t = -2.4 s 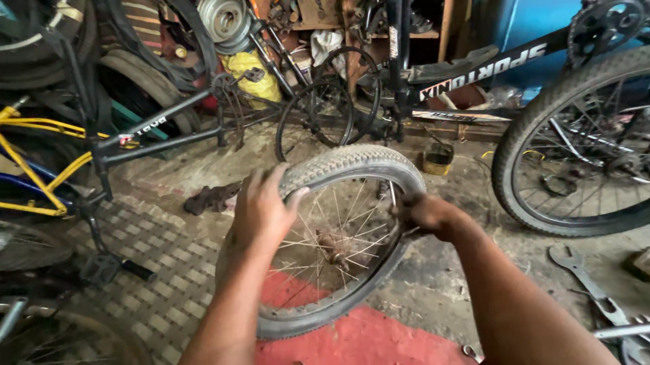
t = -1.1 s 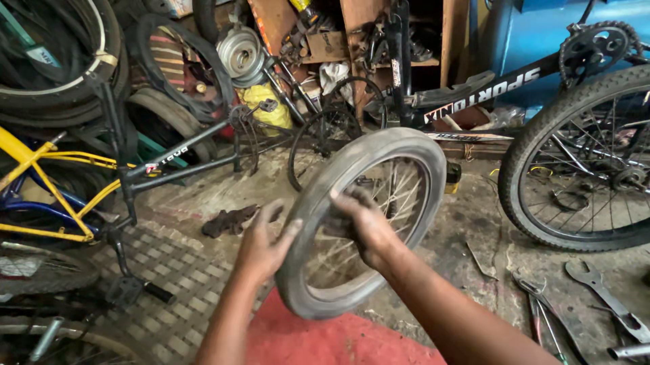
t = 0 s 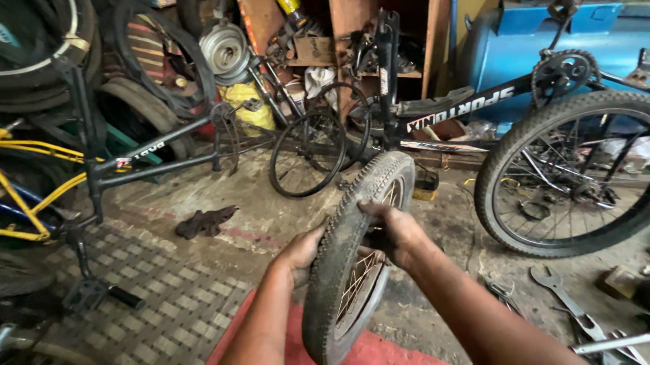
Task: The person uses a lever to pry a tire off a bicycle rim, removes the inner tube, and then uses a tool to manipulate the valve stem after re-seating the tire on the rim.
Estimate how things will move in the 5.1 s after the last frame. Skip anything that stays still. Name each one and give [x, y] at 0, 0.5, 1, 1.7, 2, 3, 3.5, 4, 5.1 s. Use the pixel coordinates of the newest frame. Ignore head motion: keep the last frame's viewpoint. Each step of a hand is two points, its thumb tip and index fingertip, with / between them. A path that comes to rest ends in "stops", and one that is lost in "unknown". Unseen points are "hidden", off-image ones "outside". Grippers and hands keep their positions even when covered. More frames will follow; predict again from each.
knobby bicycle tire with inner tube: [355, 258] [373, 260] [370, 253] [365, 251] [369, 251] [407, 261] [415, 262] [411, 261] [424, 266]
rusty spoked bicycle rim: [366, 262] [387, 265] [392, 260] [381, 256] [383, 261] [391, 262] [390, 261] [388, 258] [389, 263]
left hand: [327, 218]/[351, 234] [361, 225]/[377, 230] [347, 209]/[363, 215] [338, 223]/[344, 226] [339, 222]/[346, 225] [398, 242]/[383, 231] [392, 222]/[385, 225] [395, 216]/[390, 218] [396, 240]/[385, 236]
right hand: [366, 205]/[360, 210] [392, 203]/[385, 210] [385, 192]/[372, 195] [373, 203]/[358, 209] [394, 197]/[368, 213] [380, 218]/[430, 190] [421, 217]/[434, 199] [401, 207]/[437, 184] [420, 200]/[428, 168]

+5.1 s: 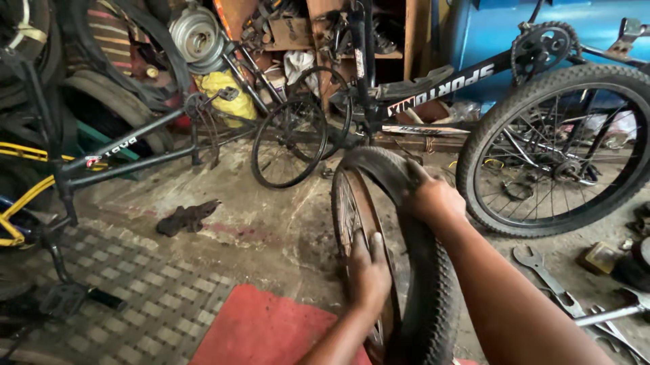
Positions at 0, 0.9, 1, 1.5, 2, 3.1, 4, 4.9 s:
knobby bicycle tire with inner tube: [406, 259] [375, 216] [370, 201] [348, 229] [329, 234] [344, 235] [376, 224] [371, 219]
rusty spoked bicycle rim: [364, 262] [248, 280] [250, 286] [267, 302] stops
left hand: [376, 234]/[366, 229] [228, 283]/[223, 285] [235, 282]/[231, 287] [333, 207]/[339, 205] [318, 222]/[327, 222] [342, 215]/[304, 187] [369, 220]/[341, 180] [356, 217]/[334, 191]
right hand: [402, 191]/[409, 158] [377, 164]/[387, 126] [383, 171]/[398, 133] [358, 206]/[355, 204] [326, 241]/[327, 223] [343, 190]/[337, 187] [440, 299]/[463, 294] [433, 273]/[436, 277]

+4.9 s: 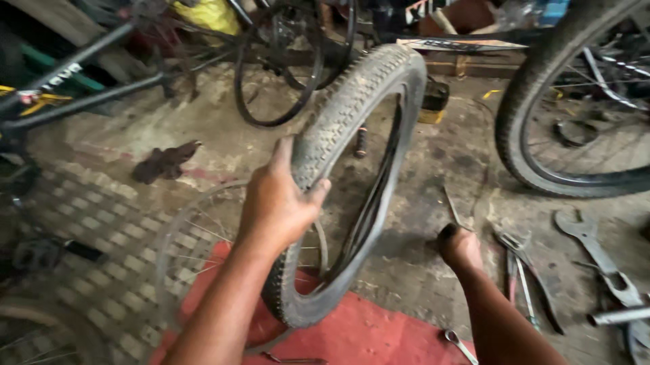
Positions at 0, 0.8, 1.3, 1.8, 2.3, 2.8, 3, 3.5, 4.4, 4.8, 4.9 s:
knobby bicycle tire with inner tube: [345, 186] [345, 188] [313, 197] [249, 74] [309, 77] [303, 177] [288, 195] [278, 198] [278, 198] [281, 201] [279, 206]
tiny metal valve pin: hidden hidden [399, 149] [294, 131] [228, 189] [247, 190] [244, 190] hidden hidden [272, 174] [264, 178]
left hand: [324, 183]/[294, 144] [332, 208]/[283, 141] [246, 210]/[192, 147] [130, 246]/[86, 161] [166, 218]/[162, 156] [180, 207]/[173, 151] [164, 214]/[158, 154] [175, 208]/[165, 153] [170, 207]/[157, 150] [179, 205]/[168, 152] [170, 210]/[160, 153]
right hand: [441, 228]/[444, 231] [437, 205]/[434, 206] [411, 148]/[394, 144] [316, 152]/[291, 148] [240, 197]/[247, 177] [265, 195]/[268, 182] [258, 197]/[262, 188] [423, 113]/[407, 93] [390, 119]/[366, 111] [290, 165]/[283, 148] [277, 166]/[272, 152]

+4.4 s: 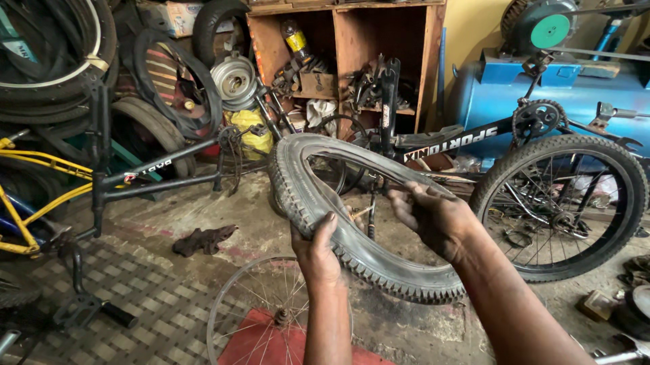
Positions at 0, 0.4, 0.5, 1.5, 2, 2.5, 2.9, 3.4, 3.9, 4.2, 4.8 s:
right hand: [421, 191]/[408, 188] [389, 201]/[382, 196] [387, 199]/[380, 196] [376, 219]/[375, 212] [379, 221]/[376, 212] [383, 220]/[378, 211] [383, 223]/[376, 209] [386, 216]/[384, 211] [380, 222]/[377, 212] [382, 222]/[379, 211] [379, 202]/[380, 209]

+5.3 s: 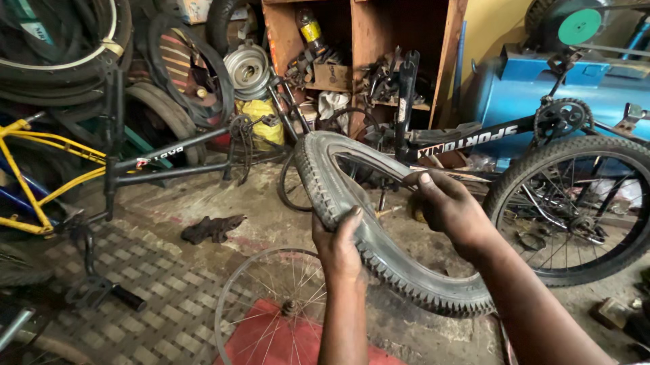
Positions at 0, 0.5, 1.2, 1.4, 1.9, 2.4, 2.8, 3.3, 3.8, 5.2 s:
knobby bicycle tire with inner tube: [398, 223] [395, 220] [394, 220] [393, 222] [394, 220] [398, 226] [404, 218] outside outside hidden
black-rimmed bicycle wheel with tire: [575, 213] [575, 213] [575, 213] [575, 213] [575, 213] [575, 213] [575, 213] [575, 213] [575, 213] [543, 209]
left hand: [353, 211]/[335, 190] [348, 213]/[329, 194] [346, 212]/[325, 193] [346, 213]/[327, 193] [354, 212]/[330, 190] [354, 213]/[333, 192] [393, 196]/[354, 177] outside/[643, 115] [462, 225]/[454, 215] [319, 323]/[308, 312]
right hand: [423, 181]/[407, 186] [399, 203]/[396, 211] [398, 207]/[388, 199] [392, 212]/[391, 204] [396, 191]/[392, 201] [386, 201]/[395, 214] [408, 270]/[409, 183] outside outside [494, 178]/[500, 174]

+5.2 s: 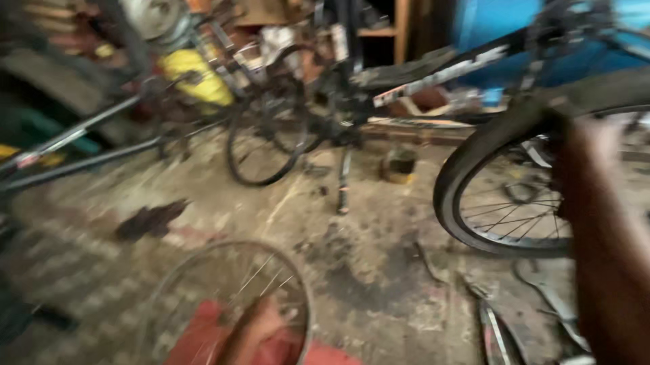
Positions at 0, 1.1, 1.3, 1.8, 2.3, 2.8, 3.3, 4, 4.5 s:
rusty spoked bicycle rim: [229, 314] [94, 320] outside outside stops
black-rimmed bicycle wheel with tire: [559, 167] [269, 186] [265, 193] [246, 252] [227, 243] [230, 256] [226, 282] [235, 306] [290, 296]
small silver ring spanner: hidden hidden hidden hidden hidden hidden [365, 241] [286, 278] [272, 285]
left hand: [282, 311]/[273, 298] [71, 309]/[75, 322] outside outside [211, 212]/[164, 196] [203, 235]/[161, 210] [167, 318]/[122, 287] [184, 271]/[162, 277] [263, 237]/[226, 201]
right hand: [495, 124]/[504, 117] [293, 106]/[291, 106] [275, 117]/[273, 115] [223, 198]/[245, 197] [270, 253]/[275, 239] [318, 339]/[316, 331] [363, 241]/[356, 235] [270, 218]/[260, 219] [289, 217]/[278, 227]

